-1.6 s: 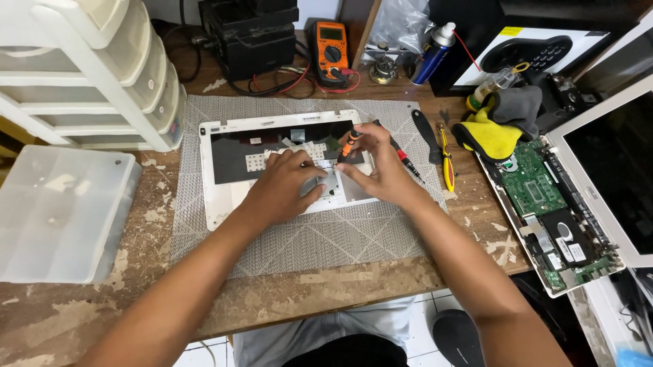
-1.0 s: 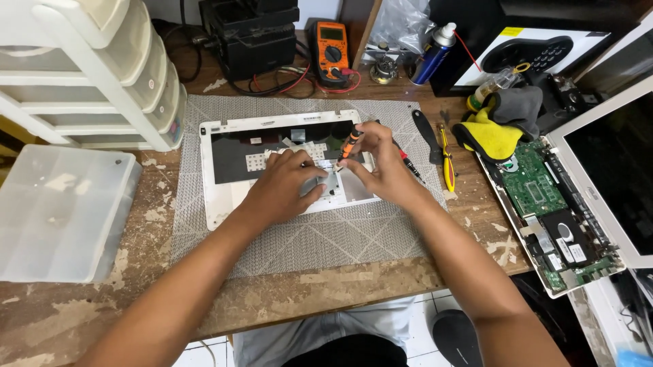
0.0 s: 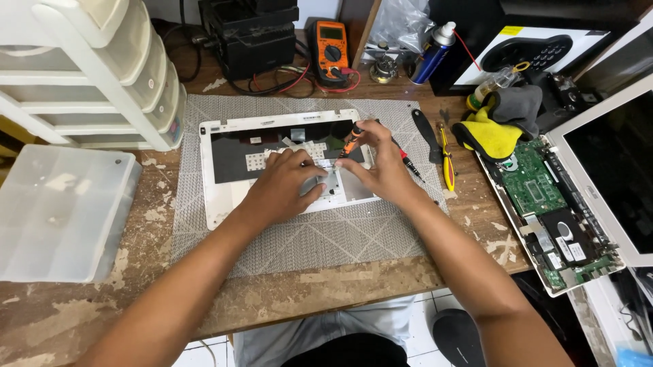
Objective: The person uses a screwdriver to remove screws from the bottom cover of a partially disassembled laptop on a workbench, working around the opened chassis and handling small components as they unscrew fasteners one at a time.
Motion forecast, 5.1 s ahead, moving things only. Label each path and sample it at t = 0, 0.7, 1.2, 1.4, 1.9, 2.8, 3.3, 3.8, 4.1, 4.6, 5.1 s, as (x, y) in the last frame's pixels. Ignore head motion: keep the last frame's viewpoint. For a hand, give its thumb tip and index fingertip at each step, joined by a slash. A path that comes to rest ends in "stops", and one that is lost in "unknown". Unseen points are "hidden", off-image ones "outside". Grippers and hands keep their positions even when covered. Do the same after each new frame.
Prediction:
orange and black precision screwdriver: (350, 145) (348, 147) (345, 146) (346, 146) (347, 146) (351, 141) (348, 144) (351, 144) (349, 144) (348, 144) (370, 127)
right hand: (340, 160)/(358, 124) (347, 162)/(358, 128) (341, 164)/(353, 127) (343, 162)/(351, 126) (345, 165)/(355, 125) (341, 160)/(362, 122) (342, 163)/(355, 124) (339, 163)/(357, 123) (348, 161)/(361, 123) (341, 165)/(358, 128) (361, 140)/(396, 95)

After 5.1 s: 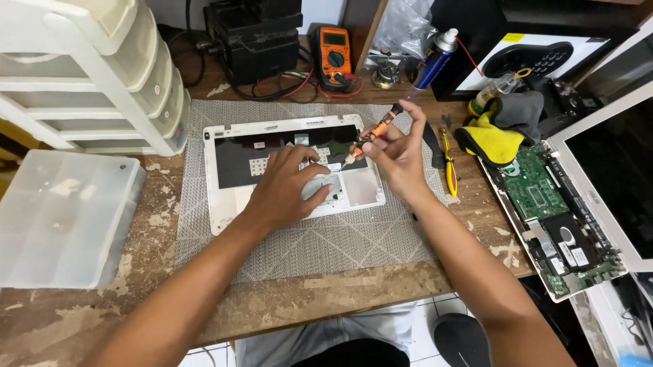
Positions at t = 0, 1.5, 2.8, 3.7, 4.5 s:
orange and black precision screwdriver: (373, 133) (359, 148) stops
right hand: (364, 145)/(400, 101) (349, 168)/(386, 127) (346, 169)/(379, 130) (345, 169)/(382, 125) (346, 169)/(383, 123)

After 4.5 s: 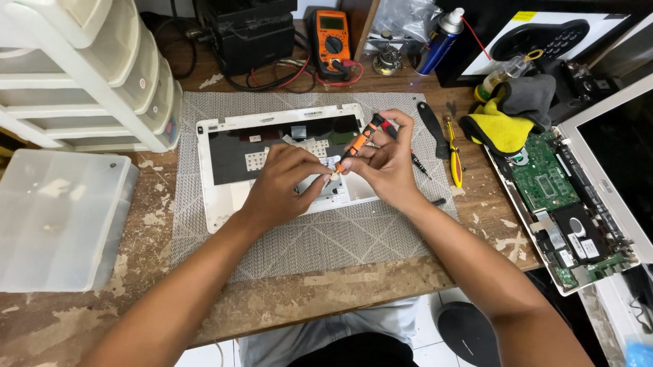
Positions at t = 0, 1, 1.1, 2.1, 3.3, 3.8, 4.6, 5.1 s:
orange and black precision screwdriver: (358, 142) (356, 145) (357, 144) (307, 140) (266, 152) (267, 154) (264, 159) (253, 158)
left hand: (324, 176)/(329, 173) (325, 176)/(326, 173) (325, 174)/(328, 170) (232, 152)/(255, 135) (241, 149)/(244, 139) (244, 152)/(248, 138) (236, 151)/(244, 140) (248, 163)/(239, 129)
right hand: (345, 163)/(383, 114) (341, 167)/(378, 119) (342, 165)/(380, 117) (294, 163)/(324, 109) (264, 171)/(270, 127) (263, 171)/(270, 133) (267, 176)/(265, 136) (264, 177)/(252, 137)

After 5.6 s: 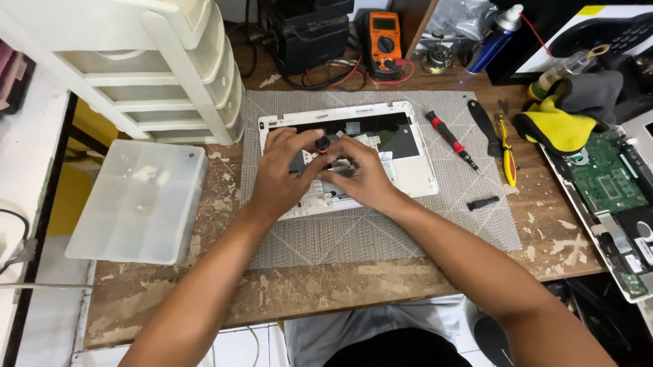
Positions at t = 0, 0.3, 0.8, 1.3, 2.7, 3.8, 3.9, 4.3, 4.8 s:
right hand: (317, 174)/(323, 158) (325, 163)/(312, 158) (327, 159)/(313, 155) (330, 163)/(318, 161) (328, 164)/(320, 156) (328, 166)/(322, 156) (328, 160)/(318, 155) (326, 166)/(324, 155) (331, 168)/(332, 159)

